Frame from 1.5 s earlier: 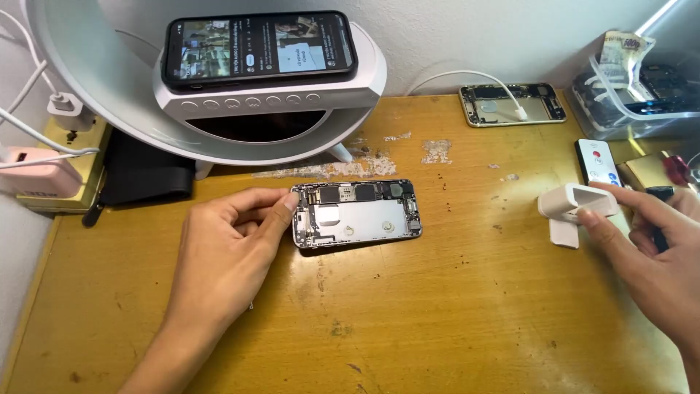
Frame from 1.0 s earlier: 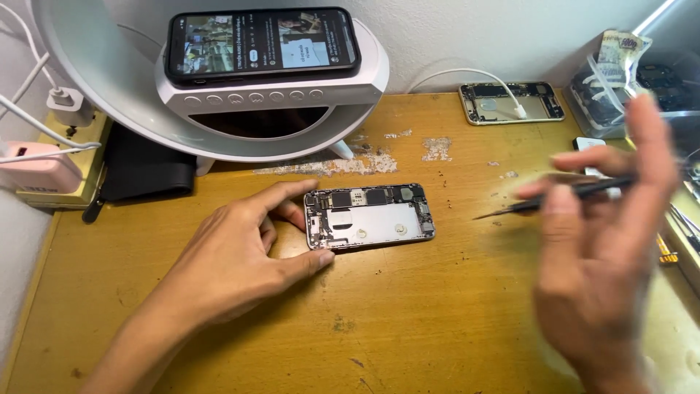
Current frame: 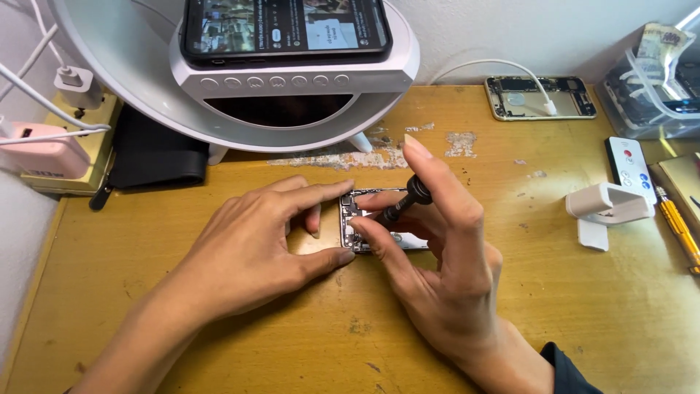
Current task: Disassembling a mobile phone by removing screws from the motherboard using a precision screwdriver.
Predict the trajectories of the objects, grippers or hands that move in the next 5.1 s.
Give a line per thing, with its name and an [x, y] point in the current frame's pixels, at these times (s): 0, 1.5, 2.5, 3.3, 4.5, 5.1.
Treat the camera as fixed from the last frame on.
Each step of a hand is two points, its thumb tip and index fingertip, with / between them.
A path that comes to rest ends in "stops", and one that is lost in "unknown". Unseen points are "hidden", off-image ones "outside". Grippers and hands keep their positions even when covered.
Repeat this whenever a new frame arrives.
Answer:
black precision screwdriver: [396, 208] [369, 226] [389, 206] [397, 200] [394, 204] [383, 213]
left hand: [346, 256]/[356, 183] [342, 248]/[362, 184] [351, 256]/[358, 184] [350, 255]/[356, 178] [342, 255]/[324, 248] [345, 257]/[329, 234]
right hand: [357, 224]/[421, 157] [342, 228]/[372, 188] [371, 224]/[402, 150] [368, 215]/[417, 144] [364, 215]/[414, 150] [353, 228]/[399, 170]

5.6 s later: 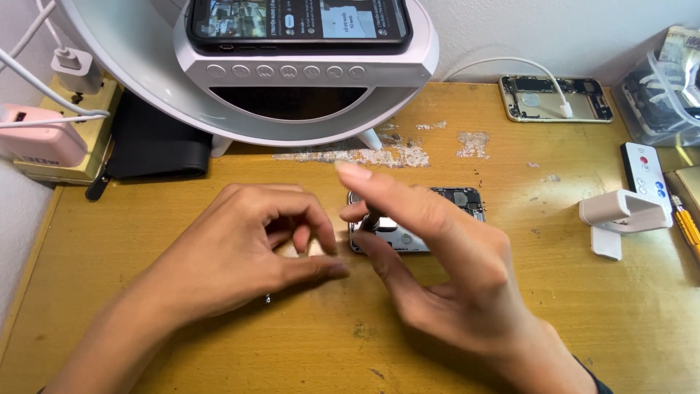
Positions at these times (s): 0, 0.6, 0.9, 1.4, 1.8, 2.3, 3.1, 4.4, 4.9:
black precision screwdriver: [372, 220] [373, 220] [382, 214] [380, 210] [382, 214] [384, 220] [415, 194] [391, 215] [396, 211]
left hand: [350, 277]/[332, 262] [409, 346]/[362, 310] [385, 322]/[395, 276] [359, 302]/[367, 288] [356, 275]/[335, 292] [344, 257]/[353, 231] [353, 244]/[342, 243] [334, 214]/[333, 224] [316, 250]/[344, 236]
right hand: [359, 231]/[359, 177] [356, 238]/[361, 171] [369, 225]/[372, 167] [375, 219]/[371, 161] [378, 227]/[372, 167] [353, 224]/[389, 175] [388, 200]/[467, 123] [361, 224]/[411, 169] [368, 217]/[411, 171]

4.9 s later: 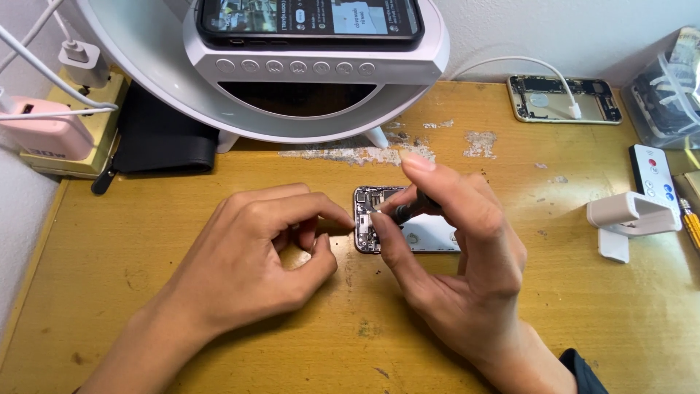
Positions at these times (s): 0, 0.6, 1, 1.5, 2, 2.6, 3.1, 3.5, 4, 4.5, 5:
black precision screwdriver: [405, 211] [407, 210] [414, 206] [422, 196] [409, 204] [396, 221] [384, 227] [396, 216] [410, 203] [423, 195] [421, 197]
left hand: [322, 249]/[350, 235] [320, 243]/[333, 247] [331, 249]/[346, 240] [352, 248]/[349, 241] [350, 248]/[344, 243] [353, 249]/[344, 237] [361, 268]/[366, 206] [360, 271]/[372, 205] [355, 260]/[368, 213] [351, 243]/[350, 239] [341, 242]/[343, 243]
right hand: [376, 217]/[421, 171] [377, 213]/[428, 164] [386, 214]/[446, 154] [389, 206]/[473, 127] [376, 221]/[441, 150] [357, 229]/[417, 179] [358, 231]/[395, 201] [370, 228]/[407, 174] [391, 224]/[438, 141] [407, 206]/[478, 127] [401, 203]/[465, 129]

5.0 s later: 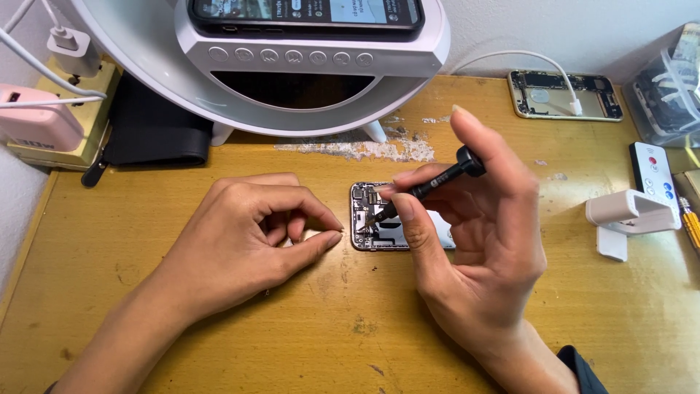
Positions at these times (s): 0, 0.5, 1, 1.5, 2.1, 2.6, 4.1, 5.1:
black precision screwdriver: [420, 193] [413, 194] [396, 210] [394, 211] [398, 208] [405, 202] [409, 197] [413, 197]
left hand: [338, 238]/[340, 239] [336, 238]/[343, 235] [325, 240]/[344, 238] [347, 237]/[345, 230] [328, 221]/[333, 209] [337, 228]/[337, 216] [349, 239]/[356, 220] [347, 240]/[357, 222]
right hand: [399, 198]/[466, 122] [390, 207]/[445, 132] [371, 220]/[412, 162] [359, 221]/[414, 166] [366, 213]/[417, 164] [374, 218]/[424, 146] [379, 209]/[437, 139] [382, 210]/[443, 142]

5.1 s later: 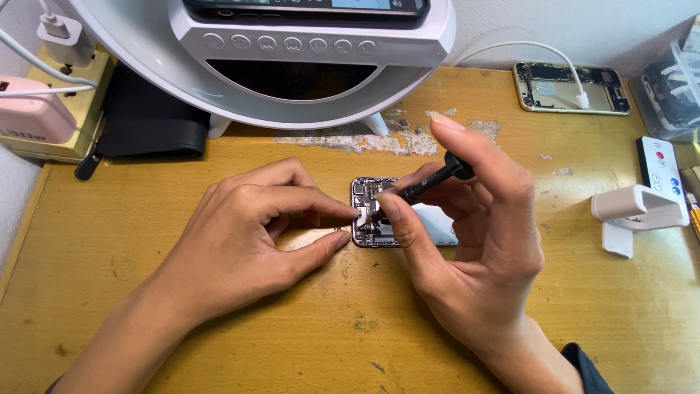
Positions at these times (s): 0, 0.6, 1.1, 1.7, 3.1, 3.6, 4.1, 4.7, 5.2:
black precision screwdriver: [416, 190] [429, 181] [436, 165] [435, 165] [433, 167] [433, 169] [427, 171] [428, 169] [437, 162]
left hand: [348, 235]/[358, 217] [343, 238]/[343, 225] [345, 237]/[341, 222] [366, 234]/[359, 174] [367, 234]/[355, 173] [365, 235]/[356, 174] [350, 207]/[351, 199] [340, 202]/[345, 181] [366, 228]/[347, 171]
right hand: [383, 204]/[448, 134] [400, 184]/[483, 110] [413, 168]/[485, 102] [417, 164]/[480, 122] [423, 161]/[478, 129] [425, 159]/[480, 130] [418, 164]/[475, 133] [421, 161]/[478, 132] [415, 165]/[484, 109]

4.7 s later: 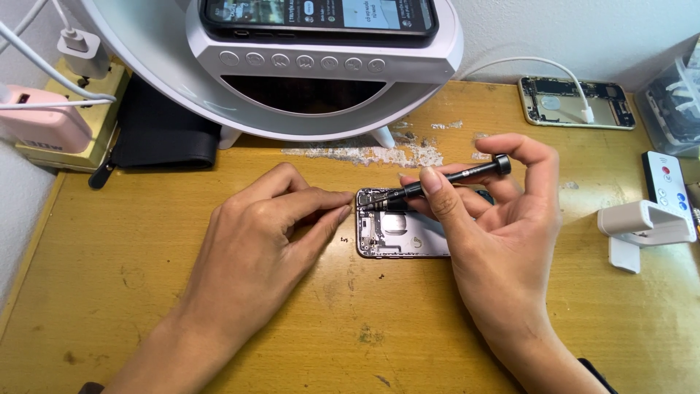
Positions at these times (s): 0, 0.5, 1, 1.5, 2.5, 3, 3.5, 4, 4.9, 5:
black precision screwdriver: [434, 184] [444, 178] [440, 176] [436, 175] [390, 164] [392, 162] [401, 157] [407, 153] [417, 146] [410, 151]
left hand: [347, 214]/[351, 194] [372, 241]/[354, 183] [371, 240]/[361, 186] [372, 241]/[359, 187] [374, 239]/[361, 198] [367, 239]/[363, 194] [373, 239]/[363, 189] [374, 240]/[356, 191] [378, 242]/[356, 187] [368, 229]/[356, 188]
right hand: [427, 176]/[484, 148] [421, 180]/[490, 127] [421, 179]/[476, 133] [411, 175]/[476, 109] [354, 164]/[400, 112] [385, 179]/[403, 112] [374, 162]/[420, 98] [397, 181]/[432, 89] [387, 148]/[464, 69] [376, 155]/[456, 72]

